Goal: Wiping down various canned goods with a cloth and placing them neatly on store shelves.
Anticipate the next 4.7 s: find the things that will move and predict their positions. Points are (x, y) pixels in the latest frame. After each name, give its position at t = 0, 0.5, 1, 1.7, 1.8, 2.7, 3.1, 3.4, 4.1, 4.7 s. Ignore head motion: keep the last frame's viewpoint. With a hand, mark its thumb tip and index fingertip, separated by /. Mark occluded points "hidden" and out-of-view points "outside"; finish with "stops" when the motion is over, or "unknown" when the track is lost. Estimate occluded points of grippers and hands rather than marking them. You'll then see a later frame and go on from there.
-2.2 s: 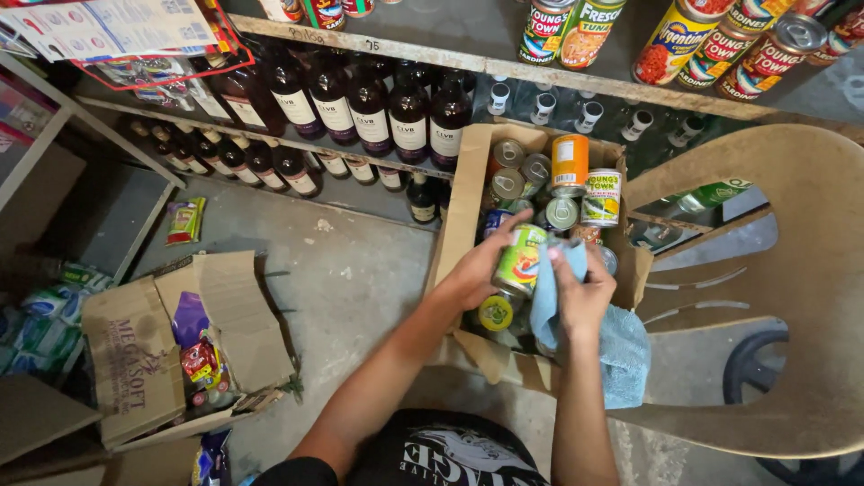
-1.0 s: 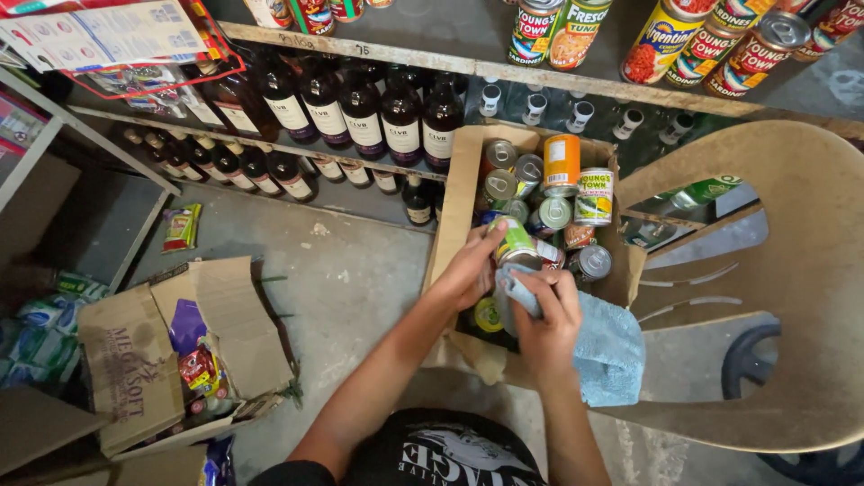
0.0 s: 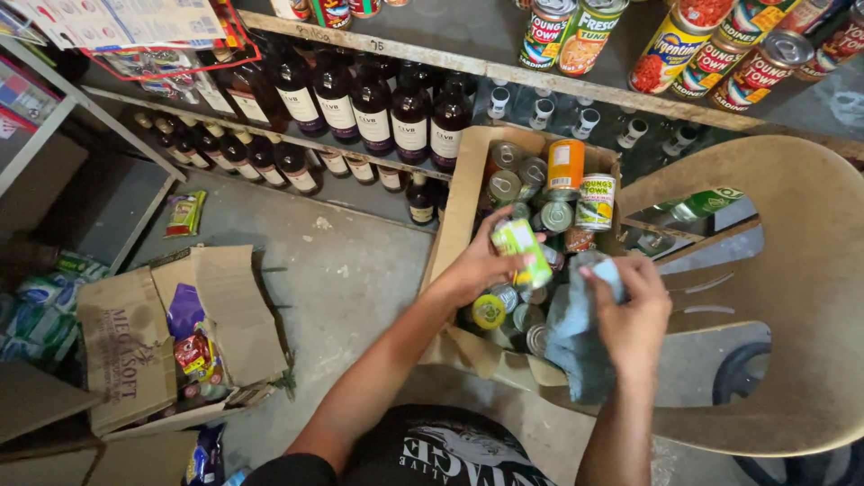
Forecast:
green-label Fresca can: (521, 254) (518, 272) (519, 271) (523, 282) (521, 275) (629, 86) (640, 19) (638, 22) (632, 27) (631, 27)
light blue cloth: (581, 324) (588, 334) (593, 340) (588, 342) (590, 341) (559, 307) stops
left hand: (525, 258)/(514, 211) (521, 288)/(543, 257) (522, 282)/(538, 253) (533, 289)/(544, 264) (527, 291)/(542, 264) (632, 118)/(644, 39) (601, 1)/outside outside (632, 20)/outside (634, 14)/outside
right hand: (587, 276)/(598, 263) (537, 280)/(547, 268) (521, 292)/(524, 277) (540, 293)/(542, 273) (528, 301)/(529, 279) (597, 123)/(653, 69) (608, 48)/outside (609, 55)/(678, 0) (630, 50)/outside (632, 45)/outside

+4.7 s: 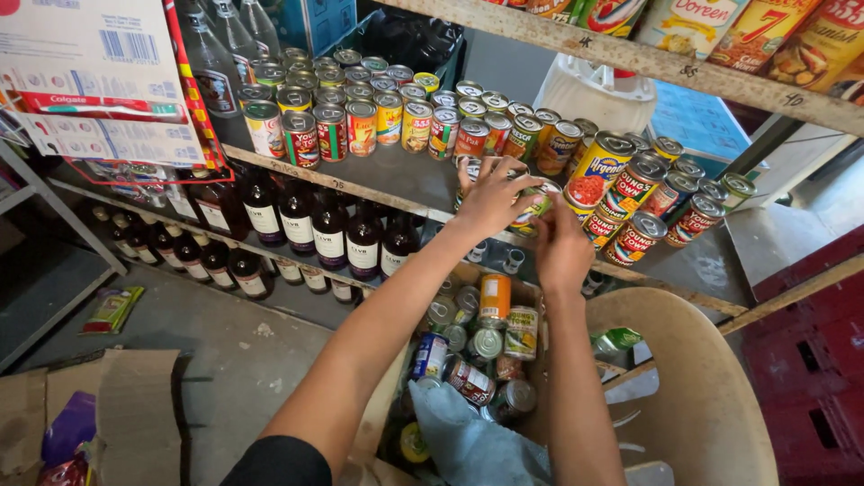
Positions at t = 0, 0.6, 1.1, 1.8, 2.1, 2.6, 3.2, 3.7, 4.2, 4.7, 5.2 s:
light blue cloth: (473, 437) (473, 437) (473, 437) (473, 437) (473, 437) (473, 437) (473, 437) (473, 437) (473, 464) (464, 454) (457, 476)
orange and yellow can: (494, 297) (494, 297) (494, 297) (494, 297) (494, 297) (494, 297) (495, 301) (498, 294) (459, 367) (429, 374) (426, 389)
left hand: (537, 200)/(539, 186) (538, 200)/(541, 180) (536, 204)/(531, 190) (512, 201)/(535, 181) (514, 225)/(535, 189) (464, 390)/(476, 362) (495, 316)/(488, 280) (501, 294)/(491, 266) (454, 323)/(488, 332) (426, 333)/(447, 348) (436, 346)/(453, 364)
right hand: (537, 220)/(554, 194) (539, 218)/(558, 190) (538, 212)/(551, 196) (557, 212)/(554, 195) (554, 239)/(554, 219) (460, 395)/(463, 383) (493, 353)/(501, 319) (513, 340)/(530, 306) (448, 410)/(453, 386) (508, 403)/(518, 392) (442, 396)/(443, 388)

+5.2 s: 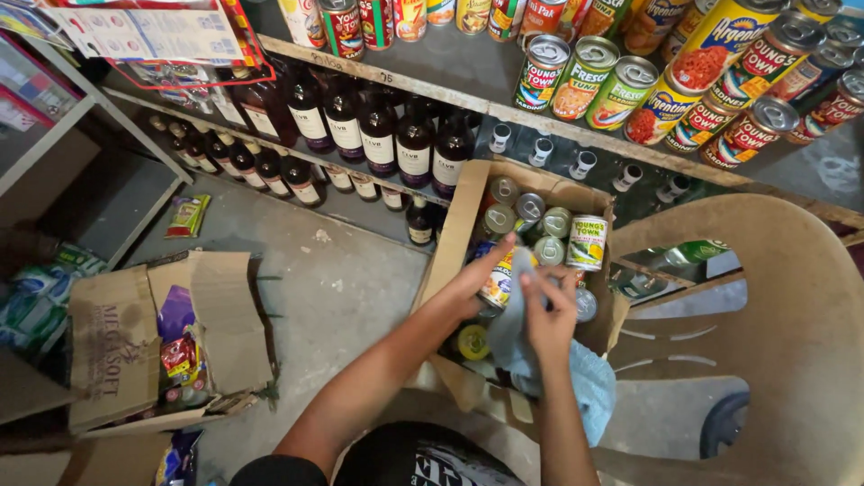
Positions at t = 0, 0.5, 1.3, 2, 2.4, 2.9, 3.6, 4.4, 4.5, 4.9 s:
light blue cloth: (553, 351) (562, 356) (579, 347) (573, 350) (560, 336) (551, 333) (576, 358) (593, 374) (593, 370) (595, 376)
orange and yellow can: (499, 278) (506, 279) (513, 276) (519, 267) (509, 272) (506, 274) (504, 280) (511, 260) (514, 257) (503, 285)
left hand: (509, 238)/(526, 256) (512, 242)/(522, 261) (519, 239)/(533, 260) (512, 235)/(535, 241) (508, 231)/(528, 260) (508, 235)/(527, 255) (509, 242)/(515, 242) (498, 243)/(513, 237) (501, 242)/(512, 236) (510, 239)/(524, 240)
right hand: (518, 284)/(520, 277) (534, 280)/(539, 271) (535, 286)/(540, 273) (514, 297)/(519, 287) (533, 286)/(537, 276) (537, 278)/(547, 275) (551, 288)/(557, 290) (515, 310)/(516, 286) (520, 311)/(518, 290) (492, 304)/(529, 254)

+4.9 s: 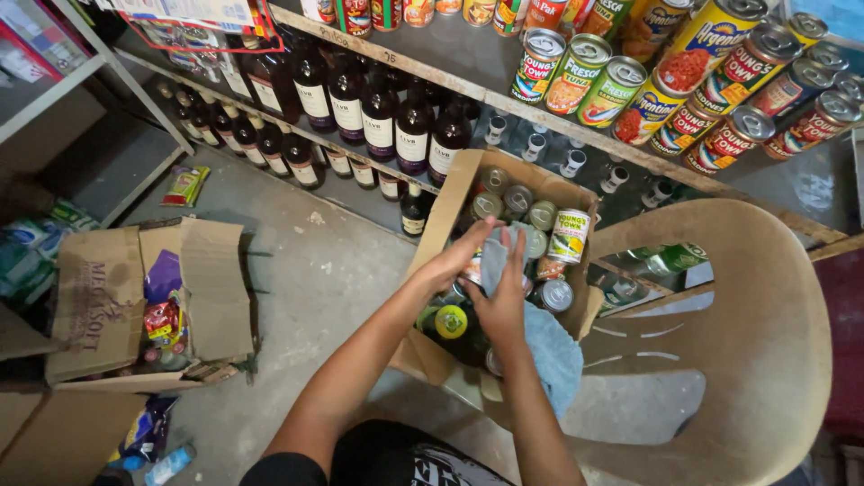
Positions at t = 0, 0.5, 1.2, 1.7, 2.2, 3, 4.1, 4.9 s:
light blue cloth: (537, 331) (532, 309) (528, 312) (531, 305) (530, 305) (528, 310) (529, 310) (535, 304)
orange and yellow can: (477, 265) (477, 238) (485, 246) (487, 245) (487, 247) (484, 247) (492, 247) (515, 250)
left hand: (487, 221)/(502, 225) (488, 217)/(483, 208) (476, 214)/(503, 219) (486, 209)/(507, 223) (485, 210)/(504, 224) (480, 211)/(510, 220) (490, 218)/(509, 227) (514, 233)/(535, 244)
right hand: (463, 279)/(501, 232) (513, 273)/(520, 262) (531, 267)/(513, 258) (537, 269)/(530, 259) (535, 267)/(528, 255) (541, 270)/(527, 254) (545, 274)/(538, 262) (519, 290)/(517, 258)

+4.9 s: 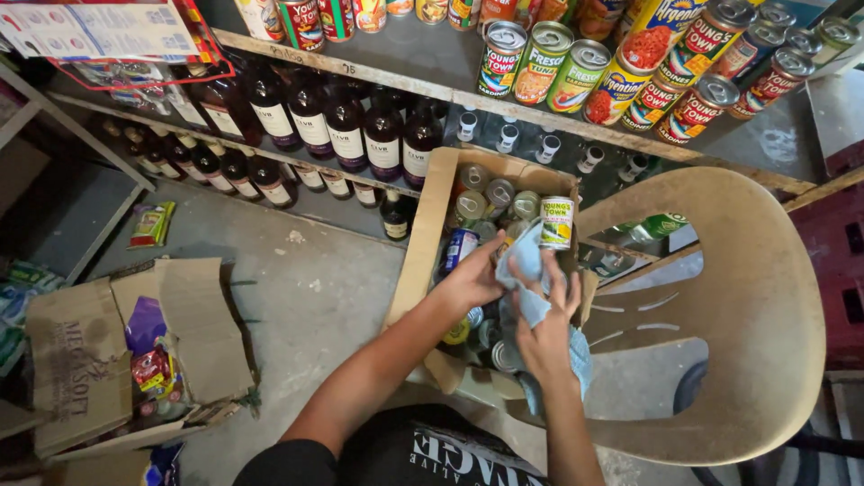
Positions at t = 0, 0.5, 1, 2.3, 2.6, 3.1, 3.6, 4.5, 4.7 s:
light blue cloth: (540, 308) (535, 315) (538, 307) (532, 306) (535, 313) (541, 313) (530, 328) (542, 323) (534, 322)
left hand: (504, 233)/(526, 241) (505, 229)/(516, 230) (504, 272)/(511, 234) (514, 276)/(515, 244) (513, 273)/(523, 245) (518, 267)/(527, 243) (513, 267)/(511, 239) (524, 271)/(519, 243) (528, 265)/(510, 222)
right hand: (521, 296)/(516, 264) (542, 298)/(541, 272) (527, 284)/(532, 256) (520, 290)/(510, 266) (519, 307)/(514, 293) (518, 308)/(512, 294) (535, 310)/(533, 297) (520, 314)/(505, 270) (554, 296)/(562, 269)

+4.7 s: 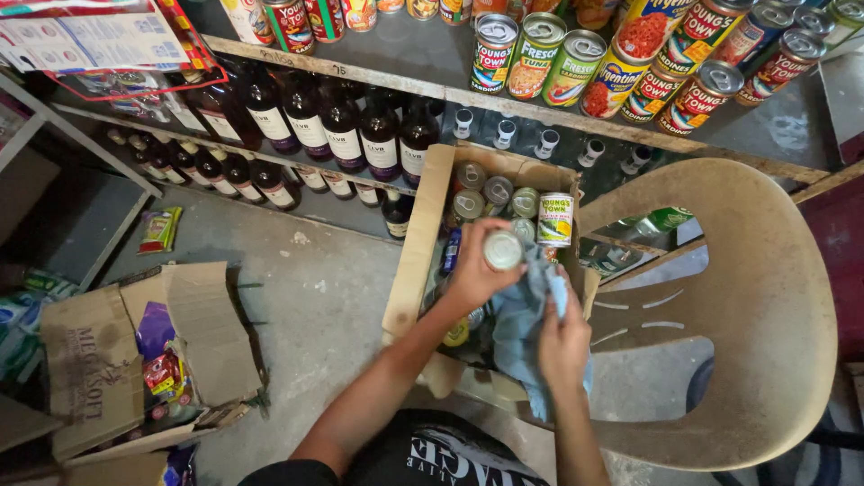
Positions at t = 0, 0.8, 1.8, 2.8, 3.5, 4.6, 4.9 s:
light blue cloth: (533, 324) (545, 294) (565, 334) (557, 330) (456, 303) stops
orange and yellow can: (502, 251) (524, 256) (534, 289) (502, 259) (487, 195) (426, 29) (435, 31)
left hand: (524, 267)/(504, 225) (535, 259)/(534, 230) (535, 267)/(548, 270) (482, 235)/(510, 240) (486, 225)/(483, 161) (437, 58)/(413, 14) (446, 66)/(418, 16)
right hand: (551, 298)/(560, 270) (559, 265)/(558, 240) (538, 287)/(540, 269) (542, 288)/(569, 261) (481, 237)/(506, 198) (466, 59)/(455, 23) (474, 58)/(458, 31)

